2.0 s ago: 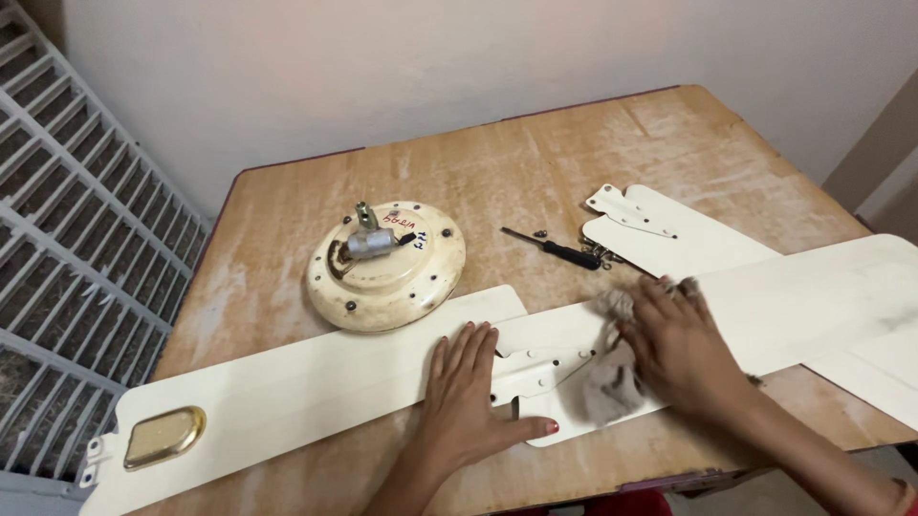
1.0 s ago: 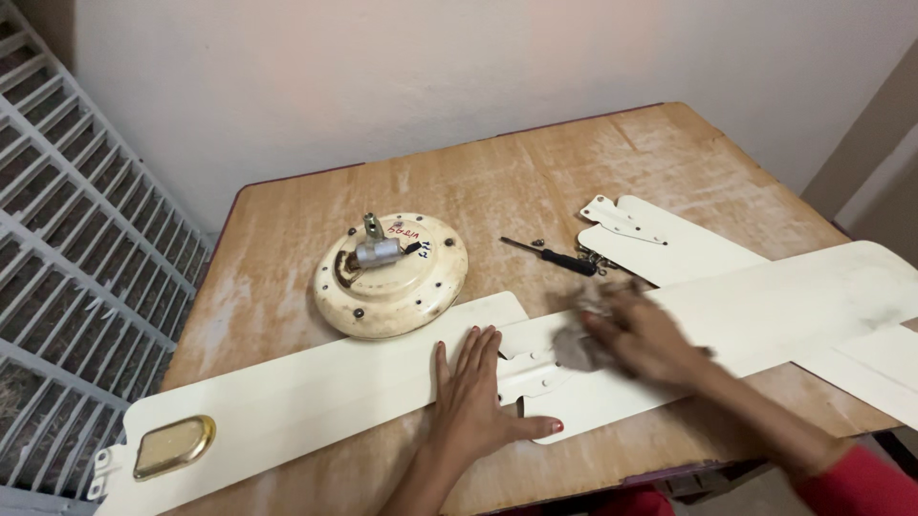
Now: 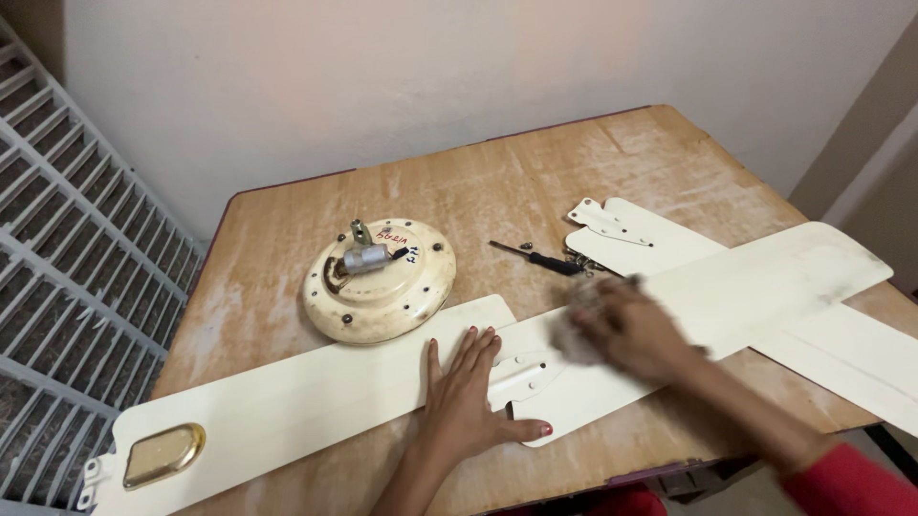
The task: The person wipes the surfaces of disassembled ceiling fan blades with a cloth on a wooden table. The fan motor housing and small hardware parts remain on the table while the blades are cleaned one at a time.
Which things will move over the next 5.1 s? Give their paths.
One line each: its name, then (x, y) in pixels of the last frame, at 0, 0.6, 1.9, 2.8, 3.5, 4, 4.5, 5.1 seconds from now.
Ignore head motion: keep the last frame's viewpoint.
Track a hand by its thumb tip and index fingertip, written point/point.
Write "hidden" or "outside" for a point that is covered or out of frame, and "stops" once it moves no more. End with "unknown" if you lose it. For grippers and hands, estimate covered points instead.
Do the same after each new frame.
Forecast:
grey-brown cloth rag: (585, 321) (656, 309) (560, 337) (628, 320) (722, 284) (831, 257) (674, 354) (809, 289)
left hand: (543, 440)/(489, 341) (539, 440)/(487, 342) (536, 428)/(491, 342) (571, 428)/(529, 327) (661, 403)/(620, 315) (659, 406)/(622, 319) (650, 417)/(621, 317) (650, 408)/(615, 314)
right hand: (585, 319)/(592, 322) (658, 313)/(651, 309) (567, 338)/(582, 307) (632, 328)/(631, 310) (731, 289)/(725, 284) (813, 259)/(866, 244) (656, 385)/(676, 337) (796, 297)/(836, 285)

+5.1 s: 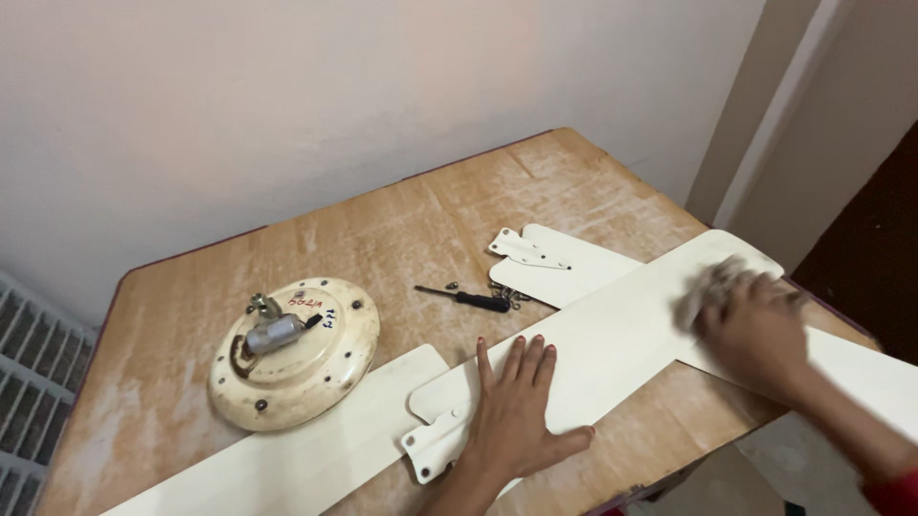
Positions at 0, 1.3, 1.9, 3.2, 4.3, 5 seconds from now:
grey-brown cloth rag: (713, 291) (673, 251) (581, 385) (677, 288) (448, 410) (460, 410)
left hand: (588, 440)/(543, 347) (587, 438)/(542, 350) (591, 461)/(542, 345) (591, 441)/(536, 342) (442, 437)/(419, 388) (445, 457)/(420, 392)
right hand: (703, 301)/(735, 283) (666, 256)/(679, 251) (579, 419)/(575, 399) (671, 305)/(667, 299) (443, 435)/(440, 409) (463, 437)/(453, 411)

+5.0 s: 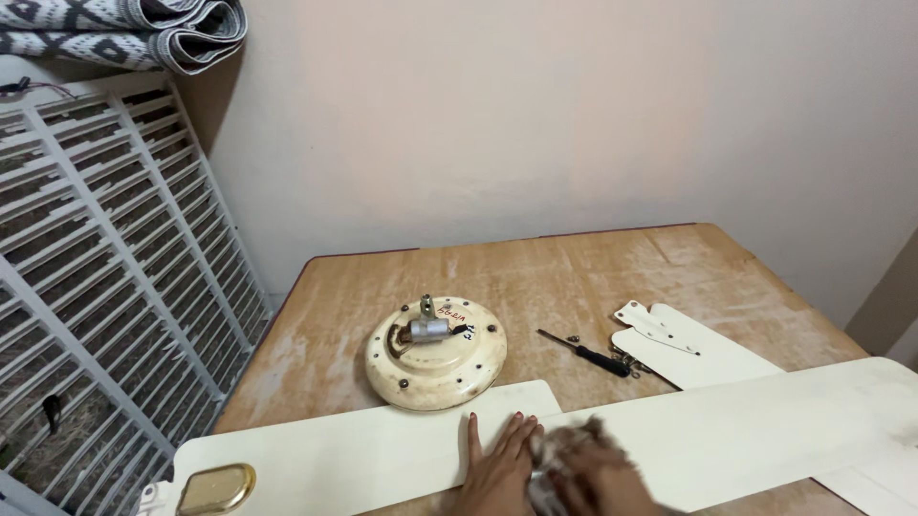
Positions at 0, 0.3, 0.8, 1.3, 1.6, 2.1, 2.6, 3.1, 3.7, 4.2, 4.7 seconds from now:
grey-brown cloth rag: (567, 453) (590, 479) (613, 456) (735, 419) (647, 464) (753, 403) (874, 414) (714, 512) (684, 430) (528, 508) (453, 484)
cream fan blade with gold ornament: (746, 436) (746, 436) (746, 436) (746, 436) (746, 436) (746, 436) (746, 436) (755, 432) (629, 448) (455, 496) (406, 475)
left hand: (544, 493)/(534, 422) (531, 488)/(531, 427) (545, 478)/(554, 437) (545, 491)/(552, 440) outside/(575, 451) outside/(649, 440) outside/(654, 442) (663, 506)/(670, 475) (517, 445)/(516, 441) (326, 442)/(331, 439) (403, 505)/(403, 480)
right hand: (566, 480)/(559, 452) (605, 499)/(598, 482) (612, 469)/(607, 441) (732, 423)/(734, 401) (644, 478)/(636, 442) (755, 436)/(755, 418) (876, 415)/outside outside/(735, 491) (680, 448)/(685, 400) outside/(492, 505) (448, 507)/(427, 475)

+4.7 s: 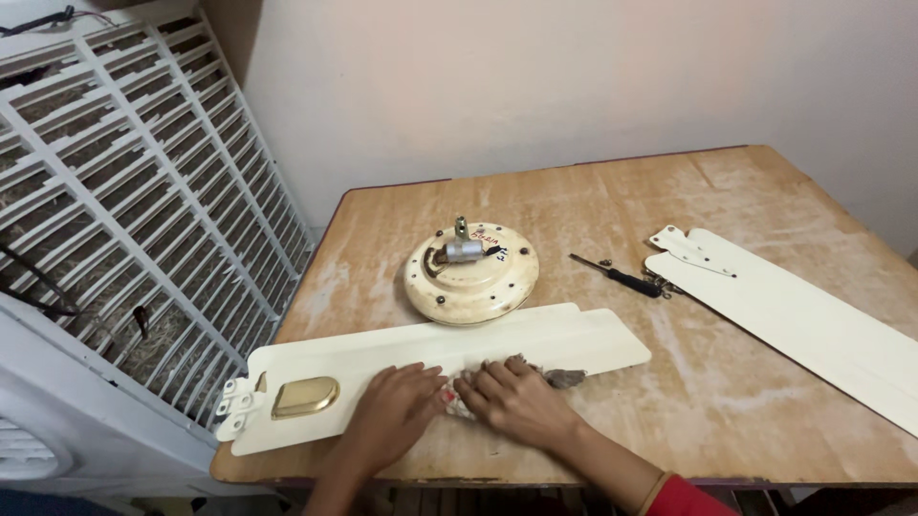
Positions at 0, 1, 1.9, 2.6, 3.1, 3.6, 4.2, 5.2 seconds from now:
grey-brown cloth rag: (488, 384) (830, 353) (880, 325) outside outside (857, 357) (844, 392) (749, 367)
cream fan blade with gold ornament: (818, 337) (818, 337) outside outside (837, 315) (781, 342) (800, 345) (800, 345)
left hand: (443, 399)/(442, 380) (723, 342)/(714, 310) (763, 341)/(753, 315) (707, 246)/(696, 230) (548, 235)/(593, 252) (612, 299)/(606, 288) (630, 318)/(620, 302) (620, 435)/(566, 334)
right hand: (483, 403)/(464, 376) (816, 370)/(843, 335) (864, 331)/(896, 311) outside (853, 344)/(875, 340) (800, 384)/(803, 365) (833, 402)/(821, 381) (730, 386)/(745, 311)

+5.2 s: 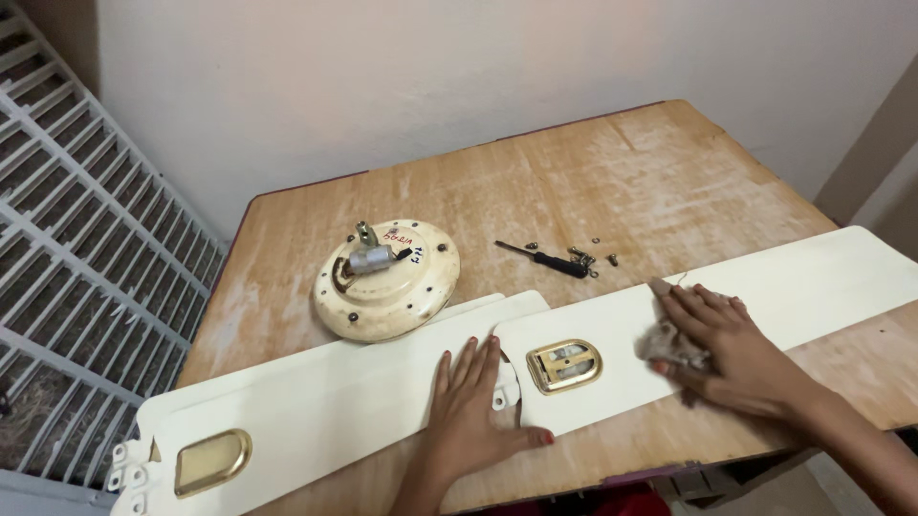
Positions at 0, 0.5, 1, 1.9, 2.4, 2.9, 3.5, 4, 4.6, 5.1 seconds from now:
grey-brown cloth rag: (671, 344) (549, 309) (516, 360) (528, 314) (553, 388) (589, 333) (557, 335) (516, 400) (632, 330) (665, 327)
left hand: (551, 445)/(487, 340) (551, 449)/(484, 343) (536, 440)/(473, 335) (552, 444)/(486, 341) (542, 448)/(502, 344) (549, 448)/(502, 350) (550, 446)/(502, 349) (537, 453)/(498, 347) (555, 448)/(496, 345) (629, 410)/(589, 334)
right hand: (656, 368)/(662, 285) (538, 344)/(539, 329) (502, 417)/(492, 381) (501, 330)/(520, 326) (547, 439)/(526, 403) (609, 349)/(598, 355) (556, 339)/(573, 347) (517, 426)/(523, 405) (637, 351)/(644, 319) (671, 349)/(668, 334)

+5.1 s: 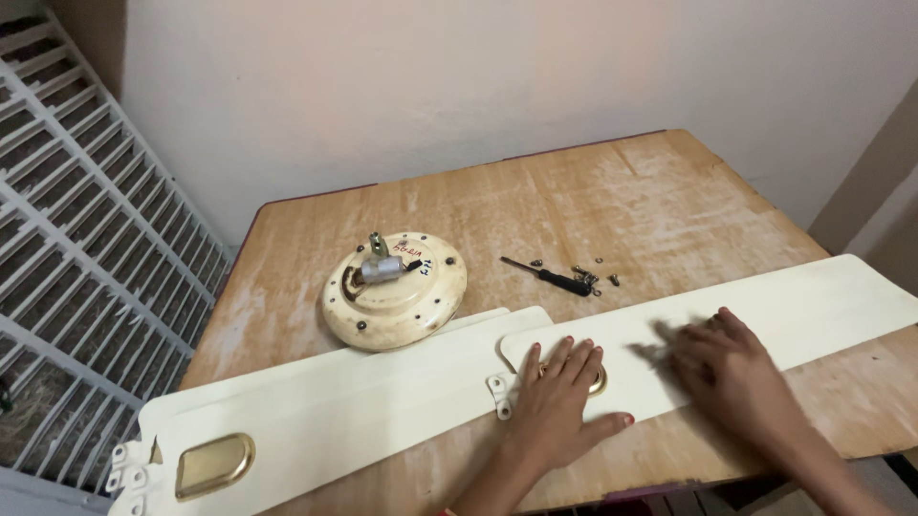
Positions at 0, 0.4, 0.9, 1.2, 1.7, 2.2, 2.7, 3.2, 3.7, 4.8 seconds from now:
grey-brown cloth rag: (667, 344) (594, 329) (663, 310) (674, 304) (697, 311) (757, 314) (809, 284) (826, 253) (835, 255) (859, 260)
left hand: (631, 422)/(593, 348) (627, 425)/(587, 351) (628, 419)/(599, 357) (625, 423)/(599, 362) (655, 409)/(627, 355) (715, 392)/(702, 339) (725, 386)/(713, 336) stops
right hand: (672, 365)/(669, 351) (606, 359)/(596, 332) (667, 337)/(656, 324) (673, 330)/(654, 305) (692, 337)/(704, 298) (768, 335)/(765, 303) (793, 309)/(804, 279) (824, 255)/(850, 249) (830, 253)/(855, 263) (841, 268)/(879, 277)

